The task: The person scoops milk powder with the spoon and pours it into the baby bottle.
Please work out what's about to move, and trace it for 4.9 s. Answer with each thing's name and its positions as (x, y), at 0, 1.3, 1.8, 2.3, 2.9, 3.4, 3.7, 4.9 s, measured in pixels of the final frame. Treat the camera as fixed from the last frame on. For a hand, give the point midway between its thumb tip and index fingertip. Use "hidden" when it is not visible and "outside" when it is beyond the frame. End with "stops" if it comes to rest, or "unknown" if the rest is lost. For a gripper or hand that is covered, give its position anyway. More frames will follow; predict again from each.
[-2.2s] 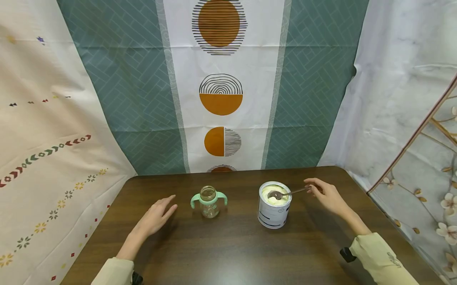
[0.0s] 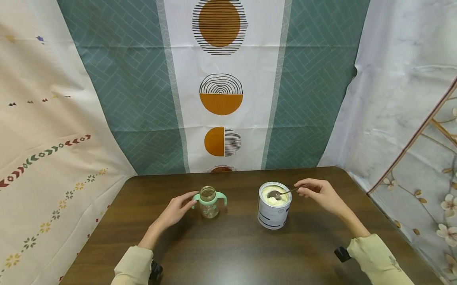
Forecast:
clear baby bottle with green handles: (209, 203) (209, 203) (209, 203) (209, 204) (208, 208) (209, 211) stops
left hand: (196, 197) (198, 197) (197, 197) (197, 198) (196, 202) (196, 204) (197, 207) (197, 208)
right hand: (296, 189) (293, 187) (292, 189) (292, 190) (291, 190) (286, 194) (286, 195) (285, 185)

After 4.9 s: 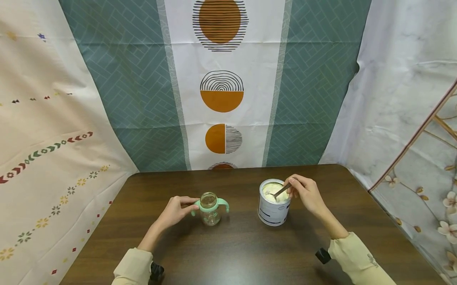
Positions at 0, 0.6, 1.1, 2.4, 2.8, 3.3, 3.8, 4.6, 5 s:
metal spoon: (279, 192) (282, 190) (284, 188) (280, 181) (277, 180) (273, 180) (269, 180) (259, 179) (255, 178)
right hand: (286, 182) (293, 179) (296, 180) (294, 175) (291, 174) (287, 174) (283, 174) (274, 172) (270, 171)

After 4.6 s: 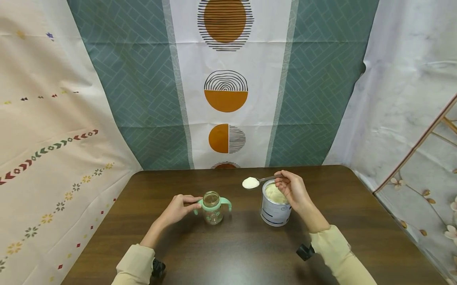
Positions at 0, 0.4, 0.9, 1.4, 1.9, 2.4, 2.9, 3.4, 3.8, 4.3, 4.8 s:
metal spoon: (262, 180) (258, 179) (251, 179) (245, 180) (241, 181) (236, 183) (230, 188) (226, 189) (224, 189) (222, 190) (220, 191)
right hand: (277, 173) (273, 172) (266, 172) (260, 173) (257, 173) (251, 176) (244, 180) (239, 182) (235, 182) (232, 181) (228, 180)

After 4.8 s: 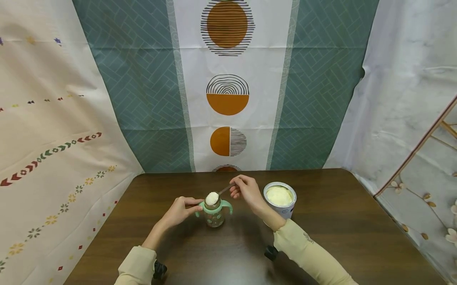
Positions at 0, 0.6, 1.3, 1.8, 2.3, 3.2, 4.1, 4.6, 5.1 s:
metal spoon: (221, 192) (219, 196) (215, 200) (215, 201) (217, 200) (220, 196) (221, 194) (225, 189) (227, 186)
right hand: (230, 182) (221, 186) (216, 205) (217, 207) (218, 201) (222, 193) (225, 189) (233, 179) (239, 174)

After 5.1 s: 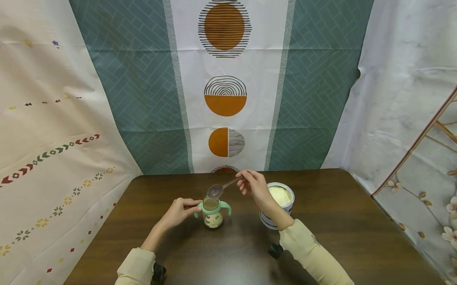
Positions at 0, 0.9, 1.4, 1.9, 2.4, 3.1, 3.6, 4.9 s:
metal spoon: (225, 186) (238, 179) (248, 174) (257, 172) (267, 171) (276, 174) (281, 178) (274, 191)
right hand: (237, 174) (252, 169) (262, 166) (271, 164) (282, 164) (290, 166) (295, 167) (276, 187)

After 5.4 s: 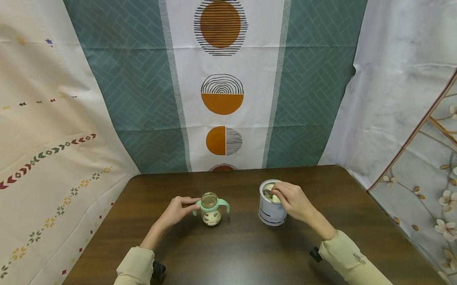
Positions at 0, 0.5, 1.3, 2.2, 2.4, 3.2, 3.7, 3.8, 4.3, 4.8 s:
metal spoon: (270, 192) (270, 198) (276, 195) (276, 193) (277, 192) (282, 190) (285, 186) (284, 185) (283, 181) (282, 178)
right hand: (270, 193) (271, 201) (276, 188) (277, 185) (281, 182) (293, 179) (297, 179) (297, 178) (296, 174) (295, 172)

